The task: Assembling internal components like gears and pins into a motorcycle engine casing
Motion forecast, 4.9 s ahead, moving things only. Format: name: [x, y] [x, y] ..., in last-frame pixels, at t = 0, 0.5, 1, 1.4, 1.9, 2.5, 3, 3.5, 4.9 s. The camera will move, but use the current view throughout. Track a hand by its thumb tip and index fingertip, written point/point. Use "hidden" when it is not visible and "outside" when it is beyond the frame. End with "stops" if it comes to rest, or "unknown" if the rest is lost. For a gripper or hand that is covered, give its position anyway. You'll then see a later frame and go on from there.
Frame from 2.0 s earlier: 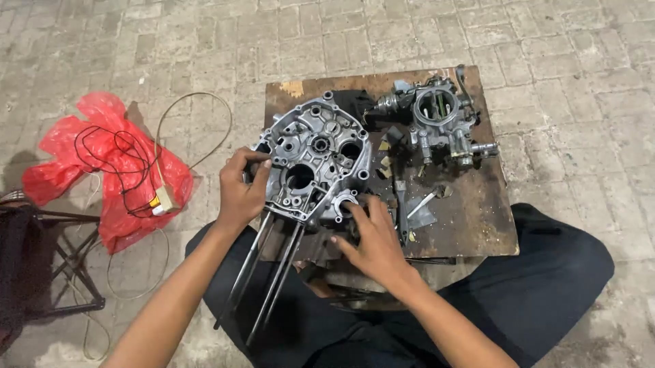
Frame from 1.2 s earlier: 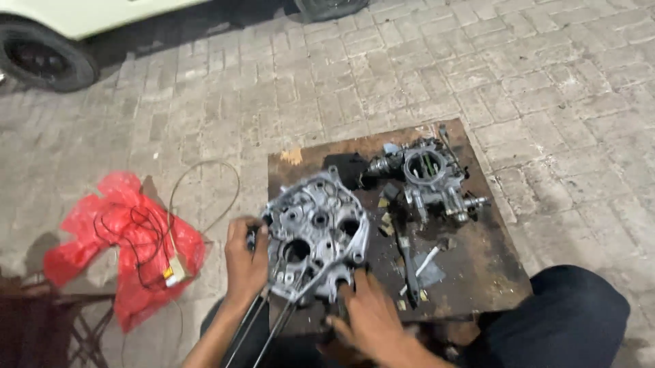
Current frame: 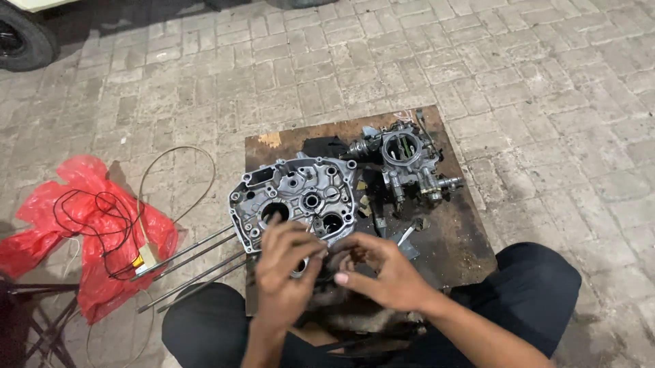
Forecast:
small dark gray scraping piece: hidden [359, 248] [366, 242] [368, 233] [360, 235] [362, 236] [362, 236] [366, 233] [356, 239]
left hand: [323, 252]/[320, 247] [353, 251]/[355, 248] [345, 244]/[342, 231] [347, 252]/[337, 230] [345, 261]/[334, 244] [345, 258]/[337, 242] [345, 258]/[338, 242] stops
right hand: [336, 277]/[331, 258] [353, 258]/[353, 252] [363, 256]/[366, 253] [364, 243]/[363, 238] [354, 245]/[355, 241] [359, 244]/[362, 243] [357, 247]/[355, 240] [363, 243]/[367, 242] [352, 244]/[353, 244]

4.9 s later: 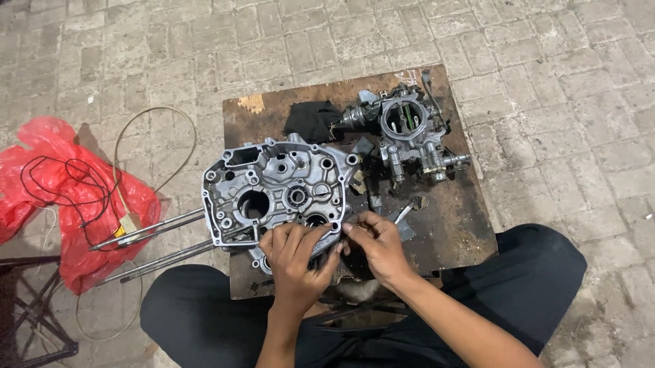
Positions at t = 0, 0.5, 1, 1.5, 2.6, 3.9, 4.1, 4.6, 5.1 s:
thin silver metal tool: [403, 214] [403, 214] [403, 214] [403, 214] [403, 214] [403, 214] [403, 214] [403, 214] [384, 224]
left hand: [338, 242]/[330, 228] [338, 242]/[331, 227] [339, 242]/[330, 224] [329, 251]/[329, 223] [297, 240]/[305, 243] [333, 224]/[330, 211] [334, 224]/[330, 211] [334, 224]/[330, 215] [326, 225]/[326, 222]
right hand: [343, 228]/[345, 228] [344, 222]/[345, 224] [345, 255]/[345, 227] [345, 257]/[346, 225] [346, 253]/[348, 219] [347, 230]/[346, 222] [346, 227]/[346, 222] [397, 214]/[396, 211] [401, 221]/[396, 215]

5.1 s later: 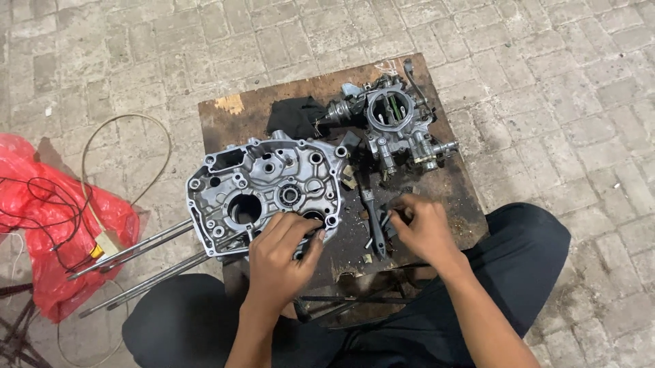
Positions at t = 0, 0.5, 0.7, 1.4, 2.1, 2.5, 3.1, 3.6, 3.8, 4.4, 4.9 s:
thin silver metal tool: [382, 225] [383, 223] [387, 216] [398, 220] [427, 203] [404, 192] [357, 228] [352, 225] [352, 222] [342, 205] [345, 231]
left hand: [321, 229]/[320, 227] [322, 230]/[321, 225] [321, 228]/[321, 226] [319, 227]/[321, 223] [323, 228]/[319, 212] [325, 233]/[320, 214] [324, 232]/[319, 215] [323, 233]/[319, 217] [324, 234]/[318, 216] [323, 234]/[317, 217] [329, 241]/[319, 219]
right hand: [393, 216]/[388, 210] [390, 214]/[388, 211] [391, 227]/[387, 208] [406, 214]/[399, 205] [417, 207]/[414, 206] [388, 207]/[385, 204] [376, 241]/[367, 226] [371, 233]/[392, 242] [372, 226]/[393, 234] [383, 190]/[357, 197] [362, 230]/[344, 228]

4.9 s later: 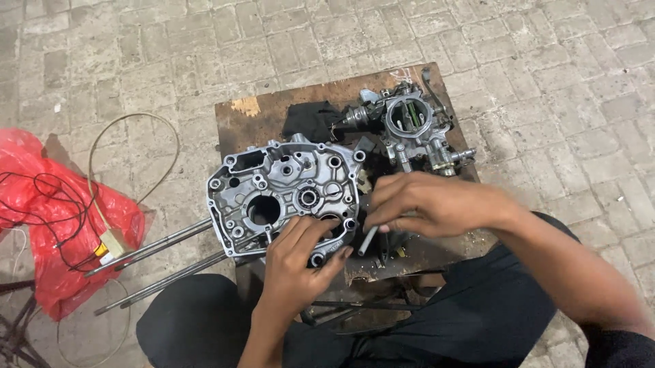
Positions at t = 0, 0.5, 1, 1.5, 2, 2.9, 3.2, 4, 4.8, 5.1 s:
thin silver metal tool: [369, 237] [427, 228] [444, 242] [395, 215] [387, 206] [401, 197] stops
small dark gray scraping piece: hidden hidden hidden hidden hidden hidden hidden [405, 220] [359, 212] [362, 194]
right hand: [381, 236]/[363, 234] [436, 243]/[434, 229] [440, 235]/[418, 228] [386, 222]/[383, 225] [378, 233]/[371, 232] [398, 241]/[396, 229] [397, 240]/[392, 230] [413, 213]/[412, 220] [352, 223]/[353, 223] [356, 204]/[359, 200]

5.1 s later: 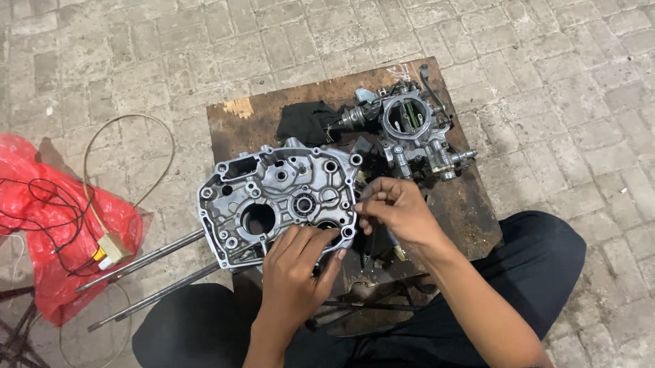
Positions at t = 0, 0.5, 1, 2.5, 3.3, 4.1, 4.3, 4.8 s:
silver engine casing with long studs: [278, 209] [279, 208] [278, 211] [278, 223] stops
small dark gray scraping piece: [363, 196] [362, 192] [359, 185] [364, 203] [371, 216] [377, 205] stops
left hand: [340, 248]/[336, 232] [341, 250]/[336, 232] [339, 252]/[335, 235] [332, 256]/[319, 263] [327, 259]/[309, 274] [373, 224]/[373, 195] [360, 229]/[364, 195] [356, 230]/[365, 196]
right hand: [358, 207]/[361, 203] [356, 203]/[361, 202] [357, 197]/[354, 190] [359, 208]/[359, 216] [368, 221]/[370, 231] [373, 211]/[369, 220] [374, 209]/[375, 218] [379, 208]/[380, 217]

